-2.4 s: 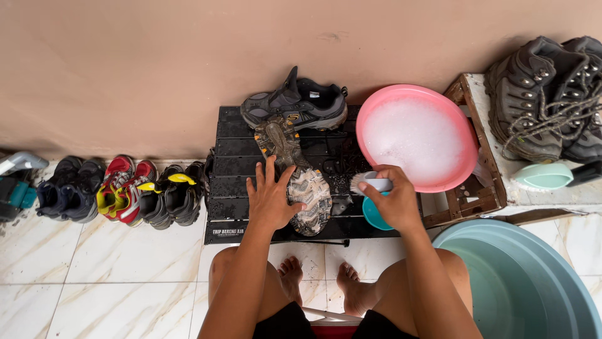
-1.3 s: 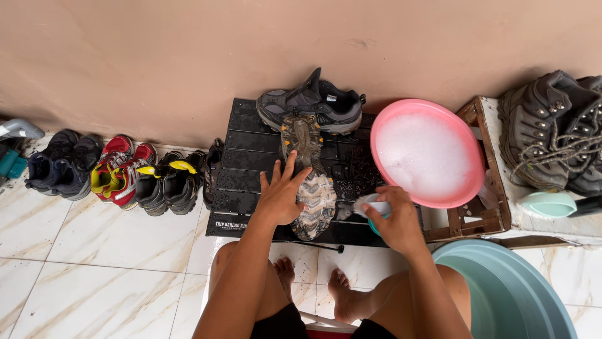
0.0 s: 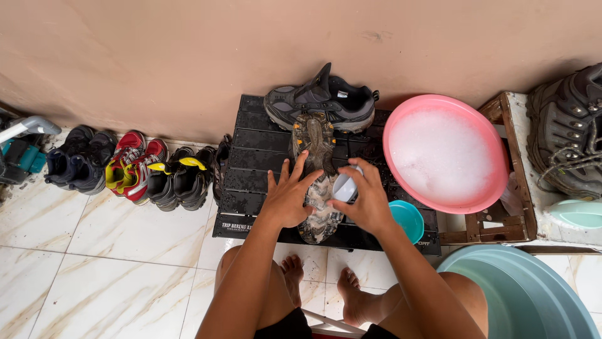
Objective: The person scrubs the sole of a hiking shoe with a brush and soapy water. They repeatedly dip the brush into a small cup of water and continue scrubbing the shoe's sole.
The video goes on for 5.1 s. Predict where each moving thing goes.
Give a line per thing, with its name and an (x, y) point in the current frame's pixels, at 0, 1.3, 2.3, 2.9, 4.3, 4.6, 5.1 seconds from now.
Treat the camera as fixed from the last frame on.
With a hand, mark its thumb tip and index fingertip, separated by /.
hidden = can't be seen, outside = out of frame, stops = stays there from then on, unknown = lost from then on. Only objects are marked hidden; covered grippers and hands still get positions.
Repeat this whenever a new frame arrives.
white scrub brush: (345, 186) (366, 193) (342, 215) (347, 204) (350, 203) (353, 200) (341, 220)
hiking shoe with worn tread and orange marks: (317, 177) (342, 180) (349, 181) (351, 180) (354, 178) stops
left hand: (313, 210)/(321, 172) (323, 231)/(337, 179) (330, 240)/(336, 179) (329, 238)/(340, 176) (335, 237)/(345, 177) (332, 241)/(344, 177) (329, 243)/(345, 177)
right hand: (332, 203)/(339, 171) (348, 200)/(368, 168) (334, 232)/(333, 204) (341, 220)/(344, 197) (343, 217)/(347, 198) (345, 212)/(349, 192) (337, 239)/(334, 220)

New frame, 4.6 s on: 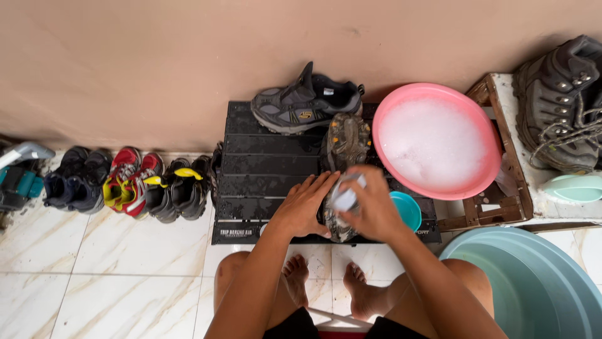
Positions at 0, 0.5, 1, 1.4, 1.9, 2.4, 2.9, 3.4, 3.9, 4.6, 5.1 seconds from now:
white scrub brush: (346, 197) (336, 218) (335, 213) (345, 191) (333, 209) (342, 194) (354, 176) (337, 198) (332, 211) (348, 189) (344, 191)
right hand: (340, 209)/(342, 189) (335, 237)/(330, 218) (331, 234)/(329, 214) (336, 205)/(343, 184) (329, 228)/(331, 209) (331, 206)/(344, 191) (342, 184)/(360, 168) (328, 210)/(333, 193) (325, 229)/(329, 212) (336, 202)/(348, 187) (335, 204)/(343, 186)

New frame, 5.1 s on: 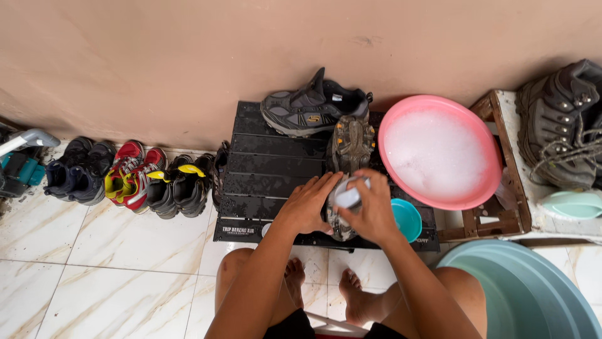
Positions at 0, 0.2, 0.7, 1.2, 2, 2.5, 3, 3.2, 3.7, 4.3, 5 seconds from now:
white scrub brush: (349, 195) (338, 206) (342, 199) (356, 190) (344, 187) (345, 188) (353, 175) (362, 170) (353, 181) (360, 169) (344, 190)
right hand: (339, 207)/(348, 190) (330, 220)/(337, 203) (333, 209)/(344, 196) (343, 203)/(362, 175) (333, 203)/(343, 185) (334, 203)/(345, 186) (344, 187)/(357, 172) (349, 180)/(366, 167) (340, 192)/(356, 178) (345, 186)/(361, 170) (335, 202)/(347, 188)

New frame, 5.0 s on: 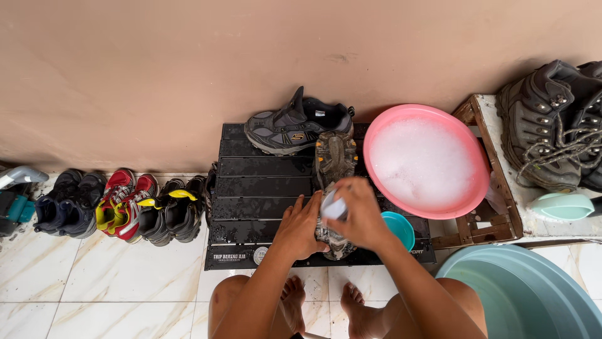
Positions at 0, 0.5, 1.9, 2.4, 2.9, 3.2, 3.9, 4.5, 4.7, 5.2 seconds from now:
white scrub brush: (333, 207) (360, 184) (353, 198) (364, 191) (345, 206) (346, 195) (331, 210) (342, 200) (334, 200) (330, 223)
hiking shoe with worn tread and orange marks: (336, 193) (338, 194) (319, 198) (314, 199) (309, 197) (320, 197) (314, 198) (317, 187) (318, 187) (325, 196)
left hand: (325, 253)/(320, 193) (326, 252)/(329, 193) (305, 242)/(309, 197) (317, 242)/(304, 196) (316, 239)/(304, 188) (327, 242)/(318, 189) (321, 242)/(310, 188) (297, 240)/(303, 191) (305, 247)/(303, 189) (303, 267)/(313, 197)
right hand: (325, 220)/(336, 205) (347, 189)/(367, 180) (342, 195)/(358, 191) (353, 191)/(370, 178) (338, 204)/(347, 196) (333, 211)/(349, 169) (325, 231)/(330, 182) (329, 215)/(347, 172) (321, 212)/(339, 172) (319, 246)/(324, 198)

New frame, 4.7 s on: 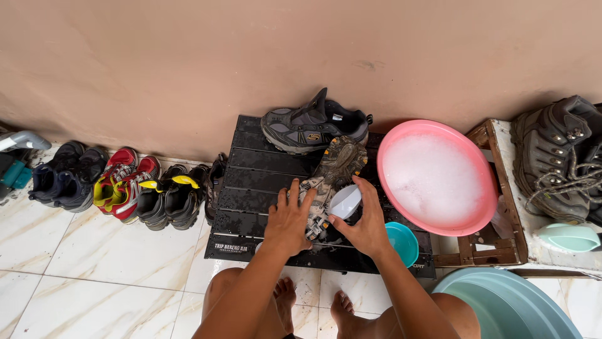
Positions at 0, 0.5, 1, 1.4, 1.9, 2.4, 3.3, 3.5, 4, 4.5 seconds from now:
white scrub brush: (345, 202) (338, 225) (341, 217) (340, 218) (332, 231) (342, 216) (335, 229) (346, 212) (358, 201) (351, 206)
hiking shoe with worn tread and orange marks: (328, 188) (335, 198) (337, 197) (338, 195) (339, 197) (340, 195) stops
left hand: (308, 247)/(314, 188) (305, 267)/(323, 197) (303, 263)/(323, 198) (308, 259)/(325, 197) (308, 262)/(324, 198) (310, 262)/(327, 196) (316, 260)/(326, 197) stops
right hand: (331, 213)/(353, 175) (324, 247)/(335, 199) (328, 236)/(332, 199) (331, 239)/(330, 204) (322, 254)/(319, 221) (333, 235)/(332, 204) (331, 253)/(322, 224) (338, 231)/(335, 203) (348, 217)/(356, 191) (341, 224)/(345, 200)

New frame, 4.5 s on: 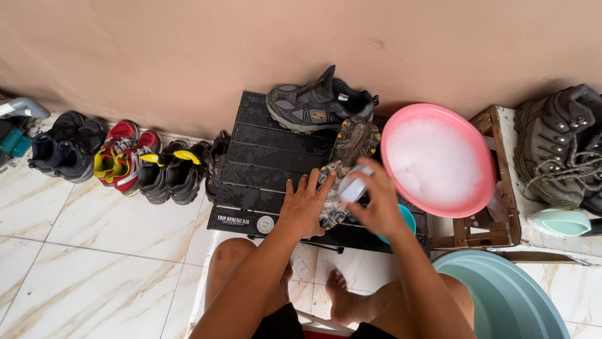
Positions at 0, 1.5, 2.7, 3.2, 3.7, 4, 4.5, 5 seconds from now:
white scrub brush: (354, 186) (359, 195) (333, 219) (364, 191) (341, 209) (352, 197) (362, 183) (353, 182)
right hand: (343, 203)/(349, 179) (343, 210)/(360, 197) (327, 225)/(331, 205) (349, 203)/(359, 185) (328, 226)/(330, 204) (339, 212)/(343, 189) (345, 197)/(362, 168) (339, 200)/(350, 176)

